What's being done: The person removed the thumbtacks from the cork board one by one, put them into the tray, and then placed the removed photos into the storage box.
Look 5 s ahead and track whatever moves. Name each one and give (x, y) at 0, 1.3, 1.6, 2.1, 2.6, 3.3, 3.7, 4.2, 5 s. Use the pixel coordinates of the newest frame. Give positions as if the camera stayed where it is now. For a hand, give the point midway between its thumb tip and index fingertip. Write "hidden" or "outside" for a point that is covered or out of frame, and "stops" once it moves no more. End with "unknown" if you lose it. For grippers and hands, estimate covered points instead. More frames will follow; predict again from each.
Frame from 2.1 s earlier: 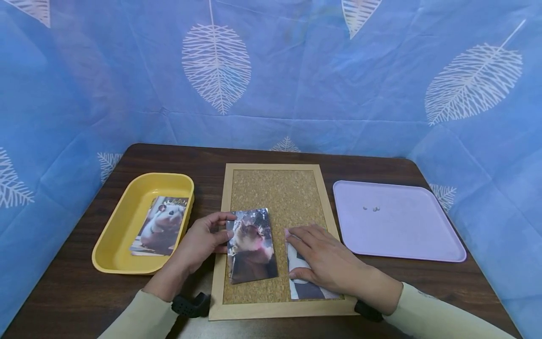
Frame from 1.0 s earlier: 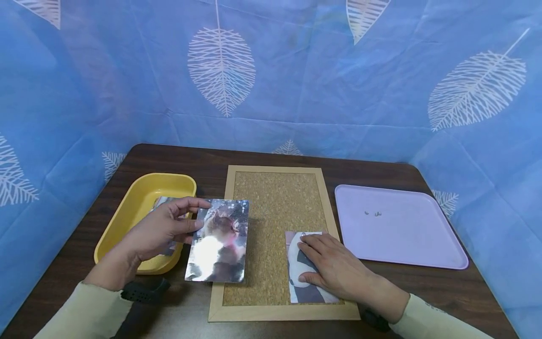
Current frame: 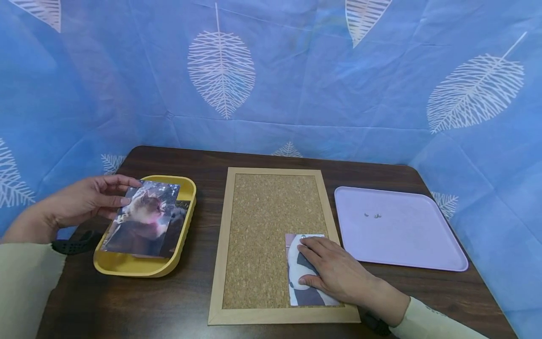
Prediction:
dark glossy animal photo: (146, 218) (160, 224) (159, 224) (162, 225) stops
left hand: (143, 194) (161, 203) (162, 203) (162, 205) (157, 204) (233, 216) (284, 246) (302, 262) unknown

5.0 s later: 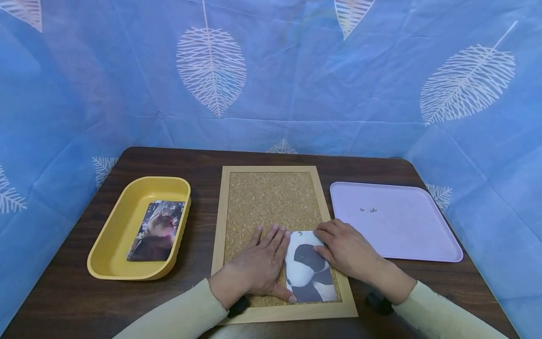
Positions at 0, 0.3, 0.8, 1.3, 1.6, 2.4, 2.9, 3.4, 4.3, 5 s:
right hand: (321, 240) (321, 235) (309, 227) (306, 231) (305, 235) stops

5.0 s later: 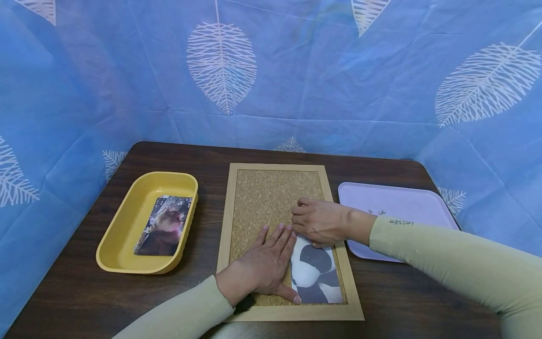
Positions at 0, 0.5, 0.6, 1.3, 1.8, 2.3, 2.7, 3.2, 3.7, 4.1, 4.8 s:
small metal thumbtack: hidden hidden hidden hidden hidden hidden hidden hidden (367, 198) (388, 206) (393, 217)
right hand: (309, 236) (308, 237) (309, 237) (309, 237) (308, 235) (307, 228) (310, 216) (331, 202) (377, 199) (398, 207) (404, 217)

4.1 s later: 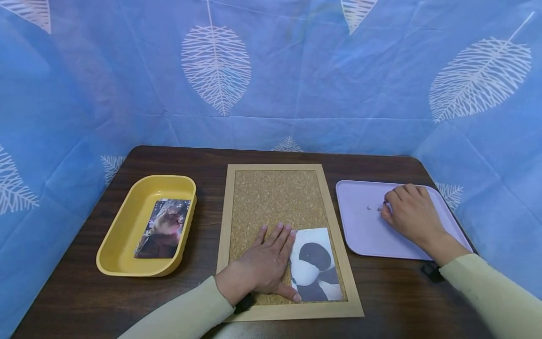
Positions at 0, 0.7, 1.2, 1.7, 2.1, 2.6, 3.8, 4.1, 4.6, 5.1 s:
panda photo: (314, 265) (314, 265) (314, 265) (314, 265) (314, 265) (314, 265) (315, 264) (315, 264) (308, 256) (306, 255)
small metal thumbtack: (384, 202) (390, 213) stops
right hand: (395, 203) (401, 213) (396, 213) (368, 216) (342, 237) (331, 252) (330, 257) (330, 257) (326, 258) (325, 258)

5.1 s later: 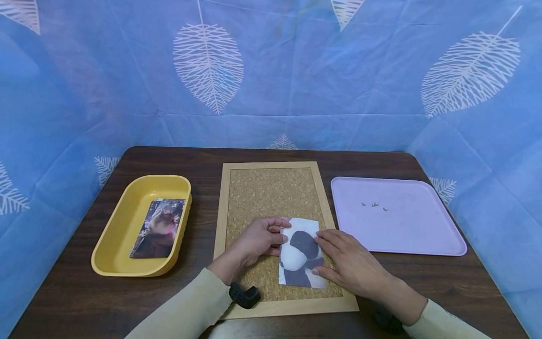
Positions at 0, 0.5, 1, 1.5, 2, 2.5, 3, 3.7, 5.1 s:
panda photo: (302, 251) (286, 241) (277, 234) (258, 226) (213, 208) (161, 207) (142, 218) (151, 224) (156, 224)
left hand: (296, 233) (281, 223) (271, 216) (252, 208) (205, 191) (156, 188) (141, 198) (154, 204) (157, 208)

